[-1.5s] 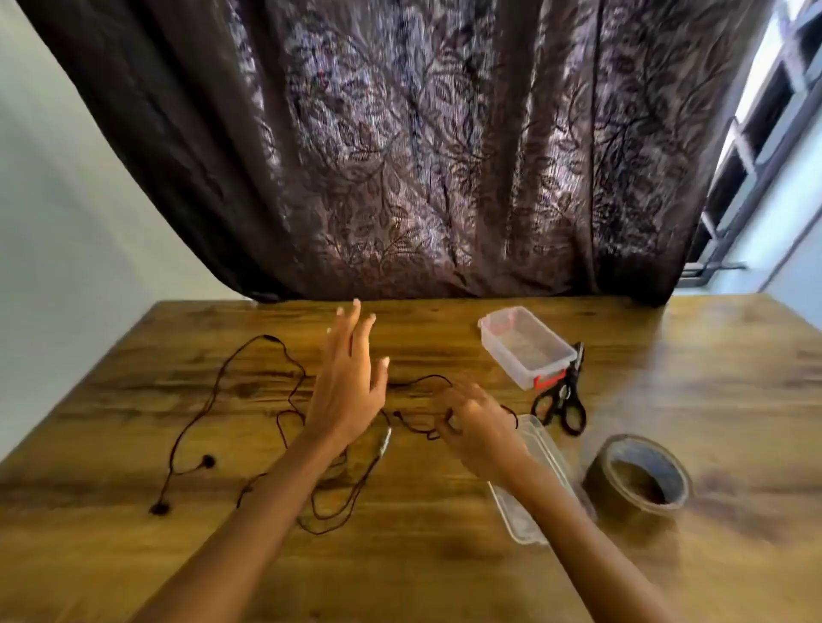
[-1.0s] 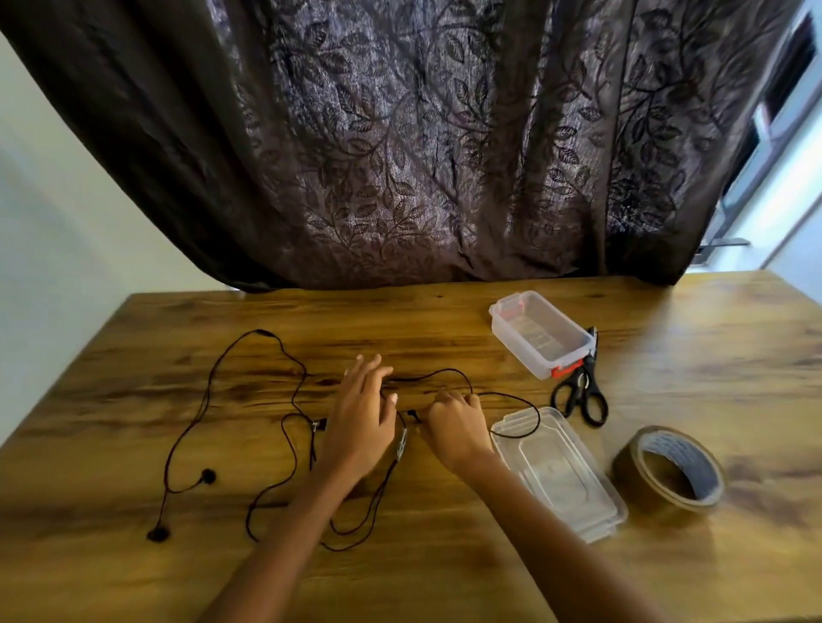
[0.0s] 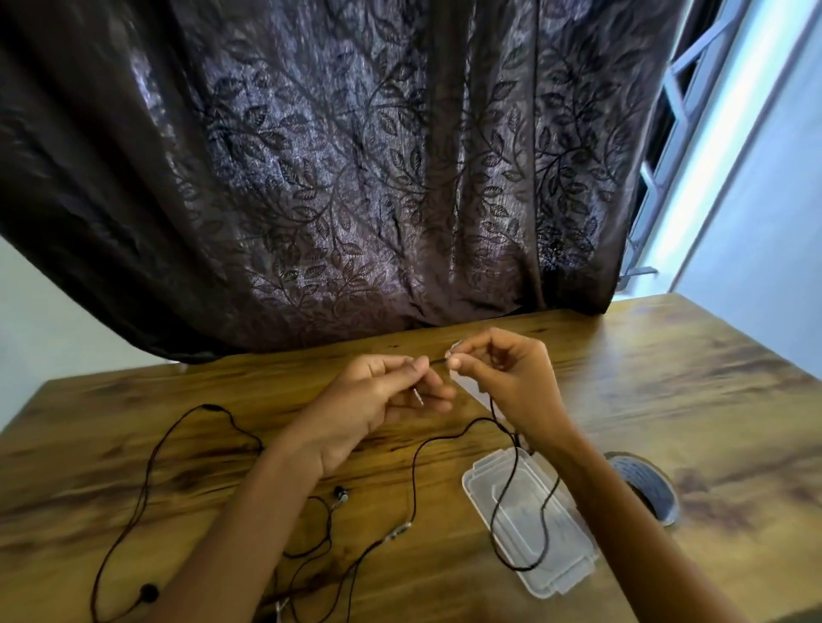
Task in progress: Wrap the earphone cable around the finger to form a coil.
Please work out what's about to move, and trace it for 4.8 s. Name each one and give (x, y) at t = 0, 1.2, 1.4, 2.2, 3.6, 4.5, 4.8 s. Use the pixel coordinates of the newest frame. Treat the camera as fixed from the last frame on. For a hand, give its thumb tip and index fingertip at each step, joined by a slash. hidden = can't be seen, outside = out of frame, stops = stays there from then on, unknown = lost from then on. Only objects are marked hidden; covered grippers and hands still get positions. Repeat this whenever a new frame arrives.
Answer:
black wired earphones: (482, 420) (489, 419) (504, 368) (513, 361) (559, 316) (466, 249) (486, 278)
left hand: (431, 362)/(444, 386) (425, 281)/(438, 308) (457, 297)/(474, 315) (436, 239)/(465, 270) (497, 186)/(511, 248) (452, 181)/(476, 184) (488, 211)/(494, 201)
right hand: (443, 364)/(450, 357) (478, 358)/(461, 349) (481, 308)/(467, 299) (479, 318)/(472, 334) (499, 176)/(491, 145) (493, 353)/(482, 295) (524, 312)/(509, 311)

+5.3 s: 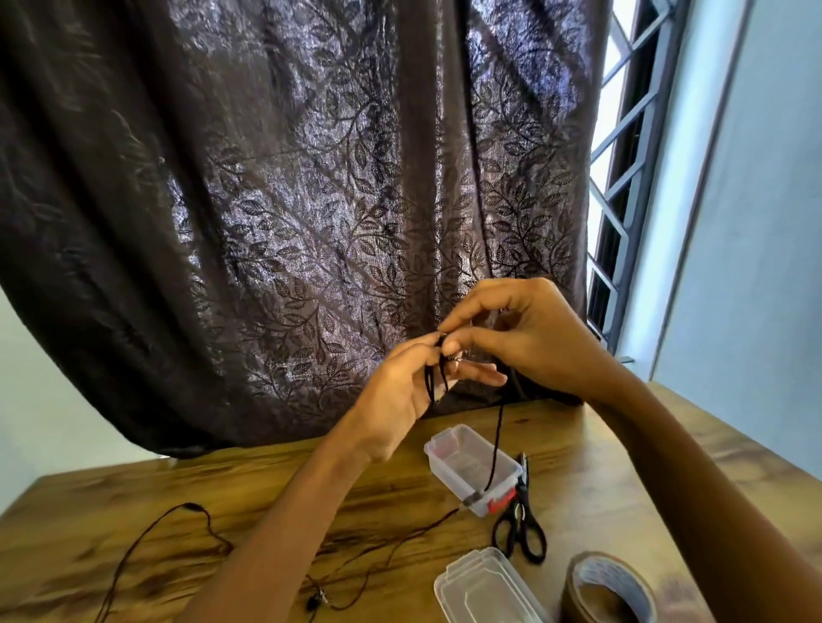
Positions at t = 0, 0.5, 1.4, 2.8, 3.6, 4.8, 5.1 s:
black wired earphones: (437, 375) (440, 387) (395, 338) (391, 356) (370, 315) (431, 379) (417, 358)
left hand: (448, 345)/(479, 347) (455, 327)/(489, 339) (374, 278)/(397, 285) (404, 285)/(414, 335) (358, 253)/(387, 280) (447, 312)/(467, 357) (425, 290)/(444, 330)
right hand: (440, 343)/(438, 332) (457, 331)/(441, 323) (462, 416)/(464, 412) (438, 302)/(433, 315) (448, 408)/(429, 381) (445, 312)/(437, 309) (464, 333)/(457, 337)

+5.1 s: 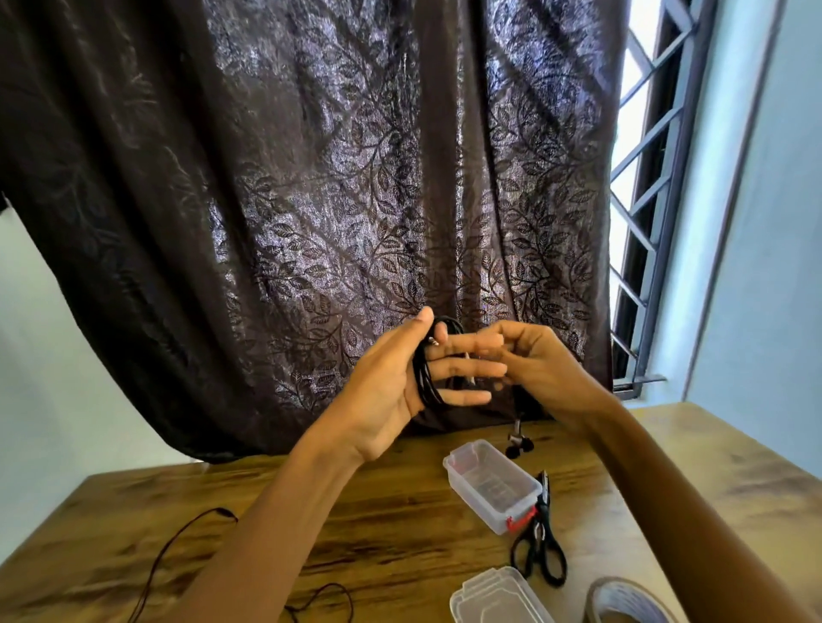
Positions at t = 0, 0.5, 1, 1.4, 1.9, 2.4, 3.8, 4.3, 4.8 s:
black wired earphones: (428, 372) (421, 361) (420, 378) (444, 428) (440, 449) (415, 474) (400, 573) (400, 573) (407, 579)
left hand: (433, 310)/(451, 347) (412, 310)/(441, 334) (397, 329)/(454, 345) (422, 362)/(500, 382) (452, 393)/(460, 431) (430, 424)/(415, 456) (402, 557)/(399, 544) (401, 539)/(400, 540) (414, 514)/(420, 517)
right hand: (475, 349)/(468, 353) (455, 437)/(470, 434) (440, 431)/(428, 416) (438, 399)/(424, 383) (448, 392)/(422, 395) (430, 452)/(407, 405) (425, 568)/(418, 538) (416, 545)/(417, 532) (433, 533)/(435, 519)

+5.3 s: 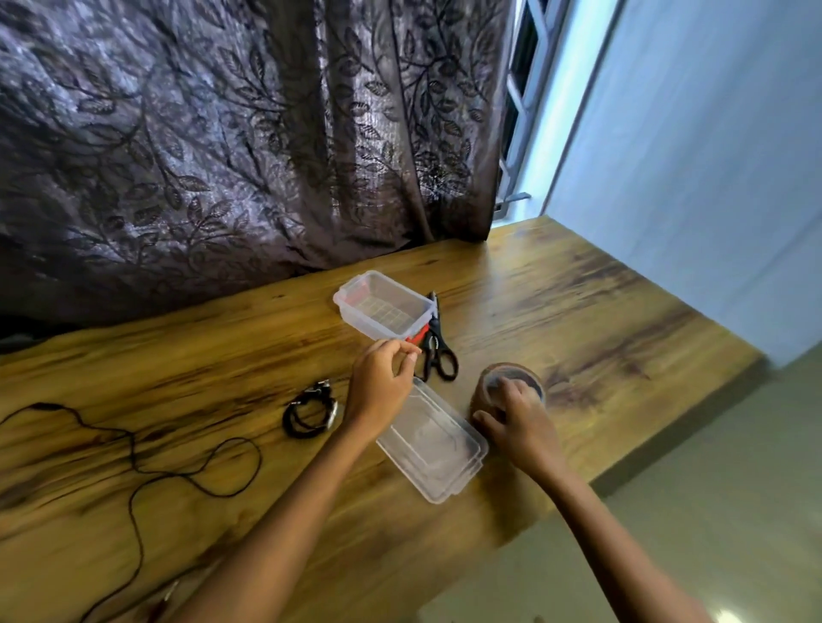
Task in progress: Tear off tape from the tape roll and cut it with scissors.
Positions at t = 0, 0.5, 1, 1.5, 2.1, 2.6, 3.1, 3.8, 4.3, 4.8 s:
brown tape roll: (507, 394) (508, 378) (449, 324) (404, 336) (386, 330) (380, 324) (381, 327) (371, 320) (375, 316) (387, 318)
left hand: (411, 351)/(418, 352) (437, 361)/(445, 359) (450, 328)/(452, 304) (393, 296)/(413, 307) (380, 336)/(383, 295) (365, 316)/(387, 299) (379, 333)/(387, 287) (388, 346)/(407, 303) (388, 340)/(409, 299) (401, 334)/(415, 286)
right hand: (478, 411)/(494, 382) (507, 398)/(499, 390) (468, 353)/(464, 325) (422, 393)/(415, 343) (409, 372)/(407, 333) (400, 369)/(404, 316) (403, 342)/(423, 284) (373, 323)/(370, 286) (388, 328)/(383, 279) (393, 291)/(386, 278)

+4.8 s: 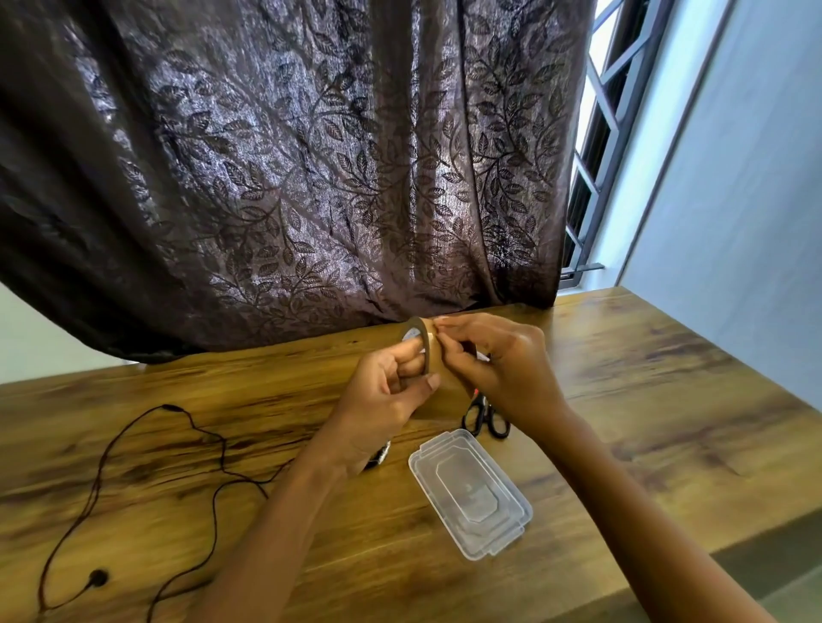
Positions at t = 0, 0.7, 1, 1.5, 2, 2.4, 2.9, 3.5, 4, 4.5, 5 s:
brown tape roll: (433, 361) (427, 354) (424, 352) (416, 351) (431, 363) (424, 359) (426, 359) (446, 388) (448, 411) (437, 428) (451, 439)
left hand: (442, 375)/(457, 337) (440, 371)/(453, 333) (436, 370)/(452, 337) (439, 379)/(452, 337) (433, 390)/(452, 346) (437, 388)/(455, 343) (443, 391)/(463, 349) (434, 406)/(461, 353) (446, 425)/(444, 376) (455, 373)/(465, 372) (466, 373)/(474, 368)
right hand: (439, 339)/(435, 329) (434, 349)/(423, 332) (436, 357)/(427, 336) (438, 357)/(439, 352) (448, 328)/(440, 317) (443, 354)/(435, 343) (458, 346)/(451, 351) (482, 325)/(476, 334) (472, 324)/(470, 334) (456, 338)/(446, 351) (452, 350)/(443, 360)

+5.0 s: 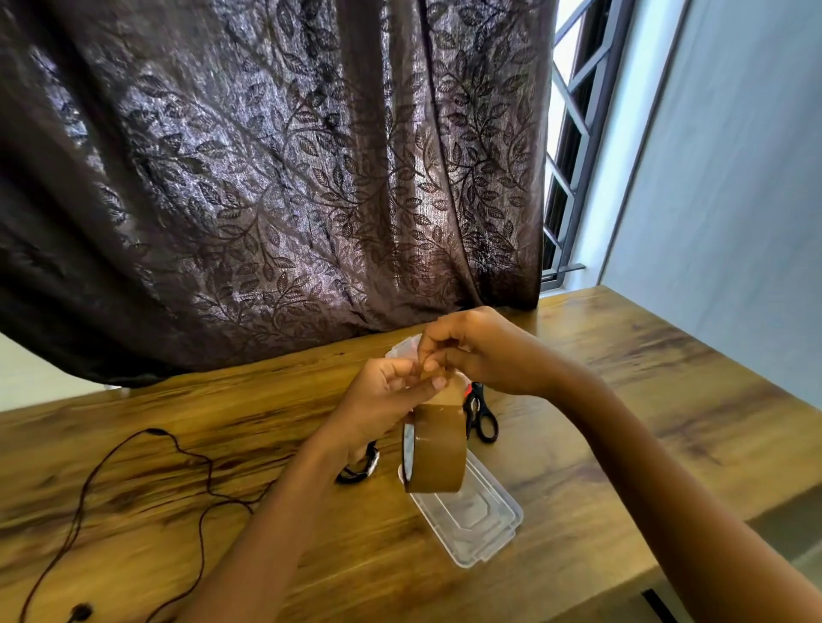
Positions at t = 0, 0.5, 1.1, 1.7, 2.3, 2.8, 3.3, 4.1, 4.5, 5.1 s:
brown tape roll: (433, 447) (422, 454) (395, 434) (398, 400) (393, 378) (399, 404) (404, 418) (411, 429) (404, 419) (400, 411)
black scissors: (478, 410) (478, 410) (476, 389) (499, 352) (490, 345) (476, 350) (479, 358) (491, 360) (484, 370) (478, 392)
left hand: (445, 380)/(453, 375) (418, 374)/(423, 377) (385, 352)/(395, 360) (389, 317)/(401, 328) (385, 290)/(398, 297) (393, 306)/(403, 303) (401, 314)/(412, 313) (406, 320)/(420, 324) (390, 309)/(405, 310) (379, 302)/(391, 303)
right hand: (430, 358)/(421, 368) (466, 360)/(466, 372) (470, 420)/(477, 413) (499, 387)/(502, 375) (519, 409)/(520, 356) (507, 412)/(504, 346) (511, 424)/(512, 350) (521, 407)/(525, 362) (501, 423)/(521, 377) (498, 447)/(498, 412)

